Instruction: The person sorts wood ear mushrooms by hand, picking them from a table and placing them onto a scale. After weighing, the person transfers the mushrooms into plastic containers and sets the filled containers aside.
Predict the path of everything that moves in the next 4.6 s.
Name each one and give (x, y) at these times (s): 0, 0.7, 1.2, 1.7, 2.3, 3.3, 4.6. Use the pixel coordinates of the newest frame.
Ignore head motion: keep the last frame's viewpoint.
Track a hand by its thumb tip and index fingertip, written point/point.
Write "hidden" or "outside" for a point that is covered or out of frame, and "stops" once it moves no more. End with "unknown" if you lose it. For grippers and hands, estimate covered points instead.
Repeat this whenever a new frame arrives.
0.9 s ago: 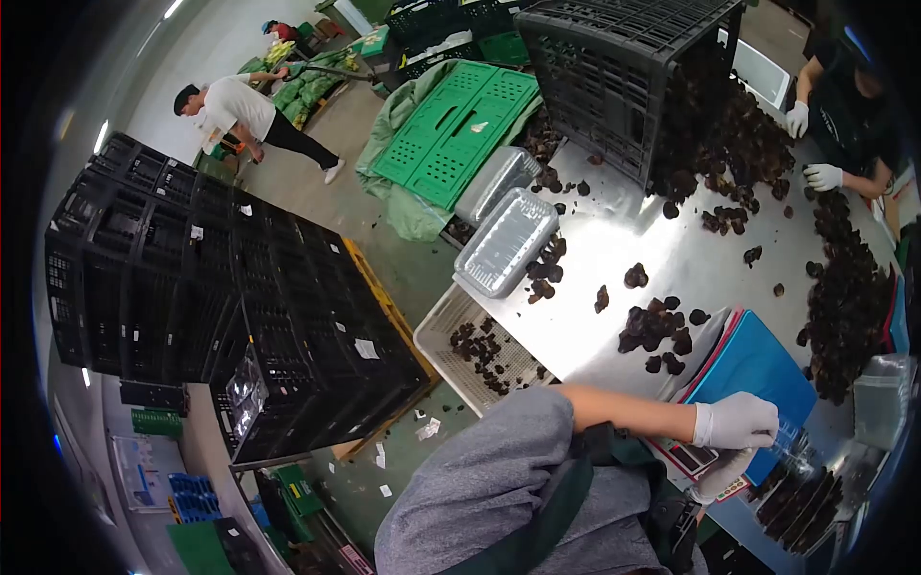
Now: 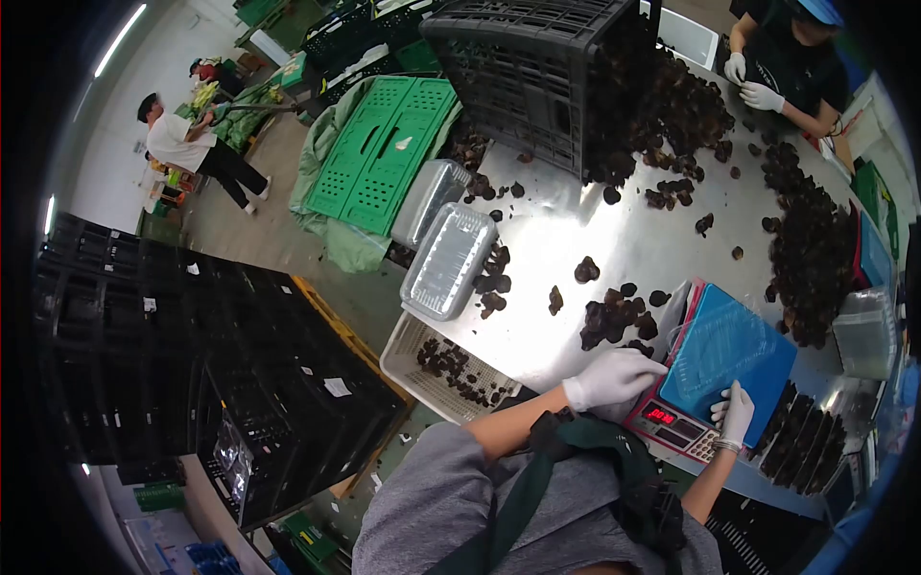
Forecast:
large handful of wood ear mushrooms: (616, 319) (616, 319) (616, 319) (616, 319) (623, 309) (731, 364) (731, 364)
small handful of wood ear mushrooms: hidden hidden hidden hidden hidden (609, 307) (759, 349)
left hand: (650, 379)/(664, 371) (593, 352)/(605, 342) (550, 322)/(548, 300) (570, 347)/(571, 272) (614, 323)/(638, 288) (588, 318)/(591, 255) (647, 332)/(656, 327)
right hand: (737, 379)/(724, 396) (750, 377)/(740, 399) (694, 381)/(695, 369) (605, 360)/(656, 310) (617, 321)/(632, 294) (635, 317)/(653, 277) (748, 356)/(758, 345)

